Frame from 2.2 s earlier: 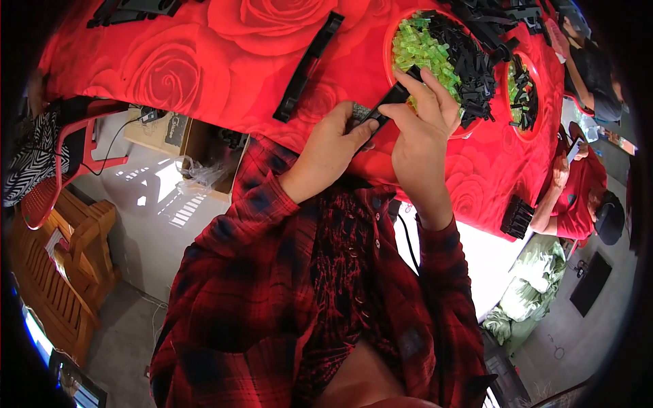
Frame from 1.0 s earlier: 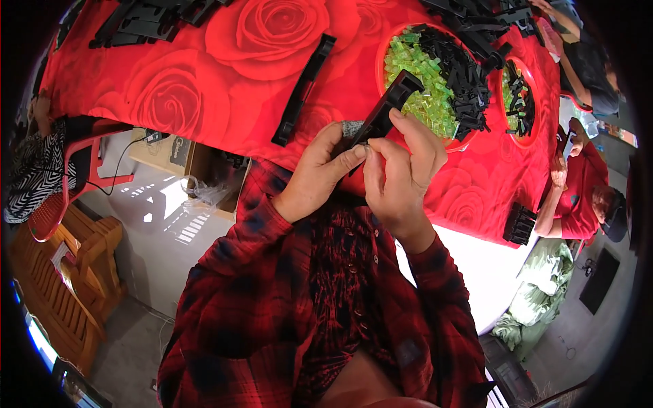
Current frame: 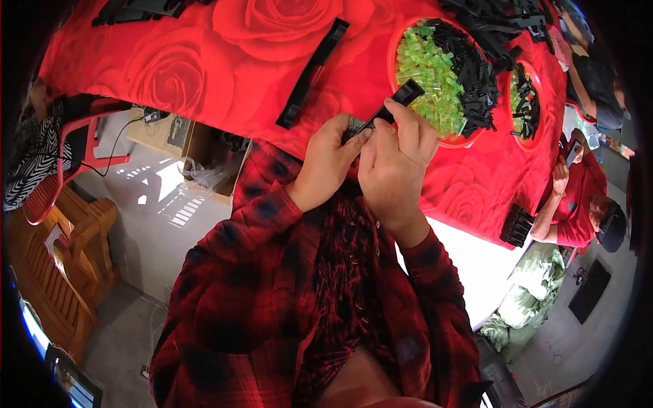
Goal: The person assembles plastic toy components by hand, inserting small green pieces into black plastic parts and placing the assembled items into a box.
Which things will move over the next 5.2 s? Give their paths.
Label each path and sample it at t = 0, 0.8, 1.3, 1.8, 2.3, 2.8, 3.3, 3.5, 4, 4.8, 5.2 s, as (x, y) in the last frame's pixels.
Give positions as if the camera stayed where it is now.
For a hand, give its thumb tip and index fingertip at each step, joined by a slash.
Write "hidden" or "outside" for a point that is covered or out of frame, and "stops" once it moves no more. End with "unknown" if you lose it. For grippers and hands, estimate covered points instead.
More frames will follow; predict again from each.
long black plastic bar: (371, 123) (382, 129) (386, 135) (383, 145) (378, 147) (381, 146) (377, 145) (356, 138) (343, 123) (347, 125) (339, 130)
left hand: (366, 132)/(355, 138) (375, 137)/(364, 145) (378, 143)/(372, 145) (375, 152)/(369, 154) (369, 158)/(380, 151) unknown
right hand: (378, 137)/(381, 116) (418, 103)/(426, 83) (397, 119)/(431, 87) (394, 132)/(423, 100) (406, 110)/(420, 83) (410, 107)/(423, 80) (401, 109)/(418, 81) (372, 117)/(398, 86) (454, 89)/(460, 79) (447, 71)/(444, 55) (452, 67)/(456, 55)

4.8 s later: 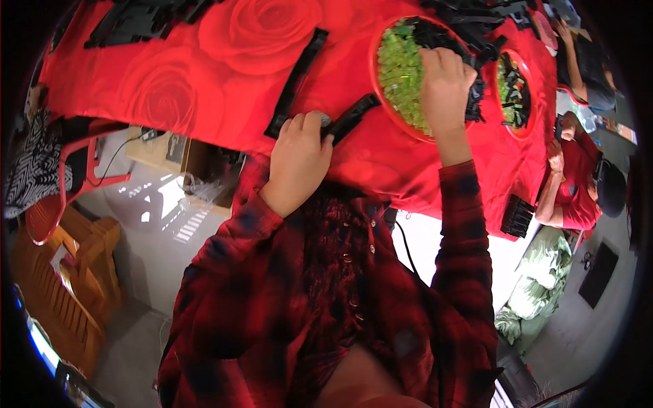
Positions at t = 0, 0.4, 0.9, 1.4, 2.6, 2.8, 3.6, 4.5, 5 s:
small green plastic vial: hidden (432, 58) (347, 125) (343, 123) (342, 123) (345, 122) hidden (342, 124) (361, 115)
left hand: (326, 138)/(320, 122) (321, 152)/(314, 129) (317, 161)/(327, 144) (319, 159)/(319, 151) stops
right hand: (429, 67)/(424, 52) (432, 63)/(434, 51) (350, 120)/(353, 112) (349, 122)/(348, 115) (356, 125)/(345, 117) (352, 124)/(349, 118) (344, 122)/(344, 116) (350, 122)/(351, 122) (347, 126)/(347, 123)

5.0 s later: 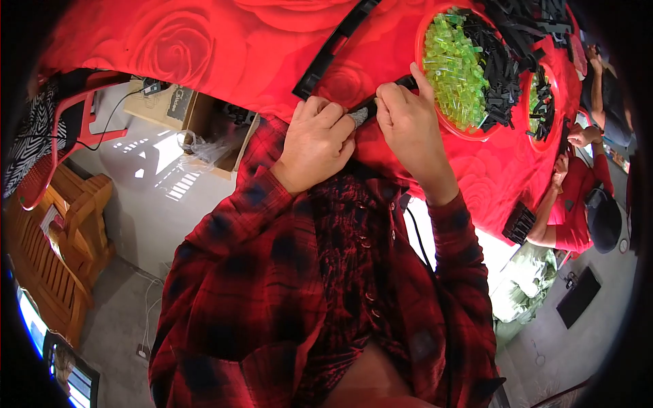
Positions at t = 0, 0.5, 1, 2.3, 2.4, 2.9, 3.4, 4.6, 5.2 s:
long black plastic bar: (367, 108) (380, 131) (401, 106) (357, 110) (367, 115) (386, 134) (387, 219) (376, 202) (361, 169)
small green plastic vial: (401, 95) (429, 90) hidden hidden hidden hidden hidden hidden hidden
left hand: (348, 135)/(350, 126) (350, 142)/(363, 112) (381, 115)/(343, 57) (331, 101)/(342, 75) (342, 105)/(352, 79) (356, 129)/(374, 101) (352, 217)/(373, 194) (361, 198)/(376, 196) (347, 162)/(369, 167)
right hand: (382, 103)/(383, 100) (440, 92)/(441, 88) (488, 110)/(494, 108) (463, 82)/(465, 79) (466, 78)/(467, 75) (413, 179)/(434, 145) (419, 233)/(424, 209) (404, 200)/(430, 151) (362, 197)/(378, 166)

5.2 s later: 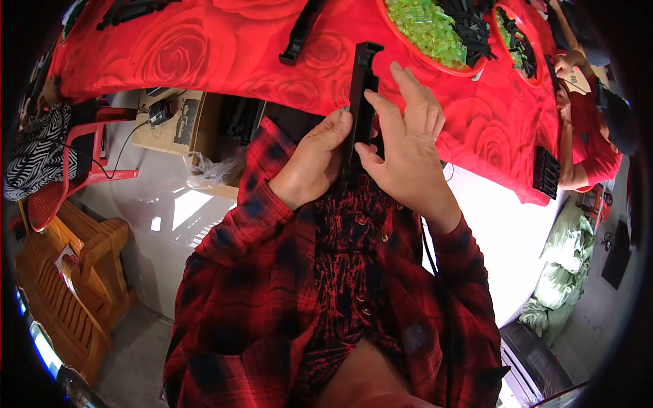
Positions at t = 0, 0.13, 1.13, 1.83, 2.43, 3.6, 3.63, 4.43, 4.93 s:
long black plastic bar: (360, 112) (362, 111) (360, 112) (385, 120) (363, 130) (352, 98) (352, 99) (362, 104) (365, 110)
left hand: (346, 111)/(369, 114) (347, 115)/(369, 115) (343, 117)/(360, 112) (350, 131)/(346, 96) (357, 142)/(373, 110) (325, 77)/(365, 94) (326, 78)/(365, 93) (344, 89)/(373, 84) (355, 99)/(372, 90)
right hand: (371, 144)/(373, 93) (370, 142)/(368, 95) (361, 135)/(368, 106) (380, 132)/(396, 102) (368, 141)/(378, 104) (418, 118)/(415, 93) (418, 118)/(415, 93) (376, 141)/(383, 89) (370, 133)/(378, 97)

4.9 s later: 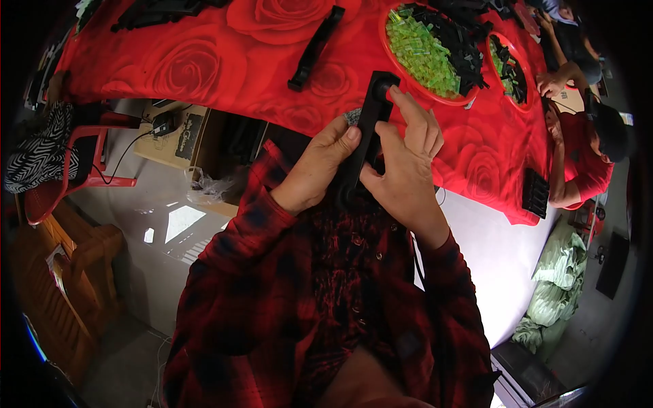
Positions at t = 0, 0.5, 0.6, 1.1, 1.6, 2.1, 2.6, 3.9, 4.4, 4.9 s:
long black plastic bar: (365, 137) (364, 141) (365, 142) (396, 165) (352, 104) (367, 117) (367, 128) (308, 131) (219, 163) (248, 135)
left hand: (357, 125)/(372, 118) (359, 126)/(361, 121) (360, 127)/(363, 120) (374, 159)/(385, 129) (334, 112)/(361, 104) (350, 121)/(368, 104) (354, 125)/(364, 111) (307, 170)/(266, 110) (229, 165)/(226, 169) (261, 138)/(255, 135)
right hand: (369, 158)/(378, 125) (366, 162)/(380, 136) (366, 163)/(381, 138) (395, 164)/(388, 131) (403, 144)/(412, 115) (371, 149)/(379, 104) (369, 148)/(386, 116) (351, 157)/(343, 107) (391, 125)/(377, 112) (395, 126)/(384, 122)

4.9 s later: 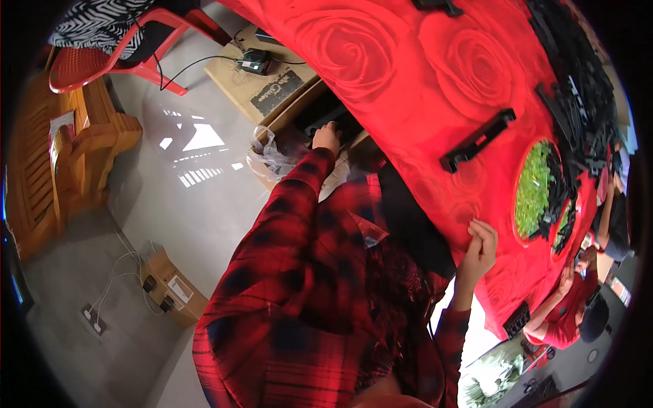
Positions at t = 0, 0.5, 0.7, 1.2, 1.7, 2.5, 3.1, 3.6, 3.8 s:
long black plastic bar: (329, 122) (333, 122) (332, 122) (325, 124) (326, 162) (337, 161) stops
left hand: (339, 133)/(334, 126) (341, 130)/(337, 124) (341, 130)/(337, 125) (332, 128)/(328, 129) (313, 153)/(327, 164) (326, 163)/(340, 163) (323, 167)/(334, 168) (331, 166)/(335, 164) (328, 168)/(329, 164)
right hand: (477, 232)/(473, 225) (479, 234)/(473, 226) (479, 233)/(473, 226) (477, 232)/(471, 225) (386, 209)/(377, 196) (336, 182)/(347, 157) (332, 183)/(343, 167) (335, 181)/(345, 164) (336, 180)/(344, 157)

